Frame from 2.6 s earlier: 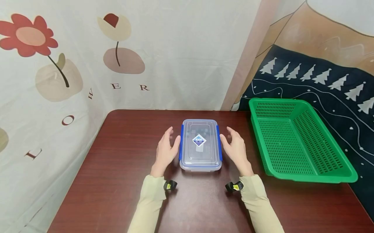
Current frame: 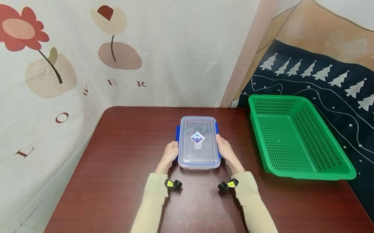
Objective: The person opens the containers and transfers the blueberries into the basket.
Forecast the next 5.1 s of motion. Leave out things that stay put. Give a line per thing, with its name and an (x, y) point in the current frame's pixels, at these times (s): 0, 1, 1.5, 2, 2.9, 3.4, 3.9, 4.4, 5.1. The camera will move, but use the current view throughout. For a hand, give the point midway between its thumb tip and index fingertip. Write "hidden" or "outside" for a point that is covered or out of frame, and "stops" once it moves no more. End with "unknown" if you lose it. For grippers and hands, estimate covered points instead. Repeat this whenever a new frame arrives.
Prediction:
clear plastic lid with diamond label: (199, 141) (200, 142) (200, 142) (198, 138) (171, 140) (149, 148) (137, 157) (140, 164) (141, 166)
left hand: (173, 143) (175, 140) (177, 140) (174, 137) (146, 140) (123, 147) (112, 157) (117, 164) (118, 166)
right hand: (212, 136) (214, 140) (212, 141) (210, 138) (185, 138) (163, 146) (150, 155) (151, 163) (153, 164)

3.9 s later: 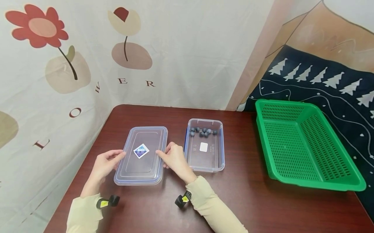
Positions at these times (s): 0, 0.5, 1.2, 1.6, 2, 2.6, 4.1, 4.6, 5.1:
clear plastic lid with diamond label: (142, 155) (145, 162) stops
left hand: (118, 153) (123, 161) (123, 162) (123, 163) (123, 158) (149, 142) (182, 142) stops
right hand: (155, 153) (155, 161) (157, 163) (156, 164) (155, 161) (175, 137) (194, 130) (195, 134) (194, 134)

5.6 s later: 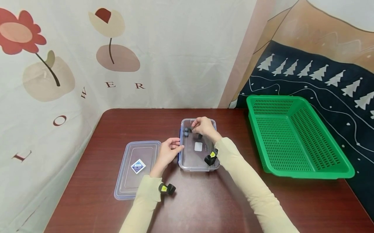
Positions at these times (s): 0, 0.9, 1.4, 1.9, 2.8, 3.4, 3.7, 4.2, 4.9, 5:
blueberry: (193, 131) (207, 115) (223, 111) (247, 109) (273, 115) (261, 126) hidden hidden hidden hidden
right hand: (188, 129) (201, 113) (218, 109) (244, 107) (270, 112) (270, 111) (265, 106) (255, 101) (230, 102) (226, 102)

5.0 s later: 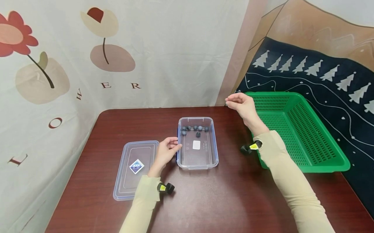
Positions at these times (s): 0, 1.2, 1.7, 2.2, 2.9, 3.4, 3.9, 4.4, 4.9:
blueberry: (198, 134) (198, 134) (198, 134) (198, 134) (198, 134) (196, 136) (195, 135) (195, 129) (204, 117)
right hand: (222, 100) (191, 125) (189, 127) (189, 126) (189, 130) (190, 134) (188, 135) (189, 127) (198, 113)

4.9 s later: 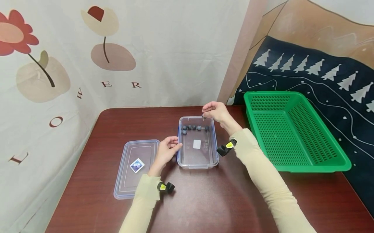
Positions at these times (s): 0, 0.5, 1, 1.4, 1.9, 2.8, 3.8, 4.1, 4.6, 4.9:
blueberry: (204, 116) (221, 108) (244, 105) (263, 108) (267, 114) hidden (270, 117) stops
right hand: (198, 113) (215, 103) (240, 99) (258, 104) (263, 110) (248, 99) (215, 102) (206, 105) (192, 111) (186, 116)

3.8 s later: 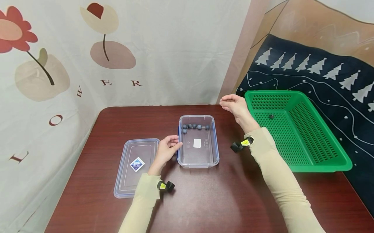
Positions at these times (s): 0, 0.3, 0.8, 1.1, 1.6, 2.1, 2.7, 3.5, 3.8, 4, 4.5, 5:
blueberry: (185, 131) (185, 131) (185, 131) (185, 131) (185, 131) (185, 131) (185, 131) (185, 137) (185, 137) (185, 137) (190, 126) (202, 114)
right hand: (216, 101) (206, 104) (193, 110) (187, 115) (180, 122) (179, 127) (181, 129) (179, 137) (179, 137) (179, 136) (185, 125) (198, 113)

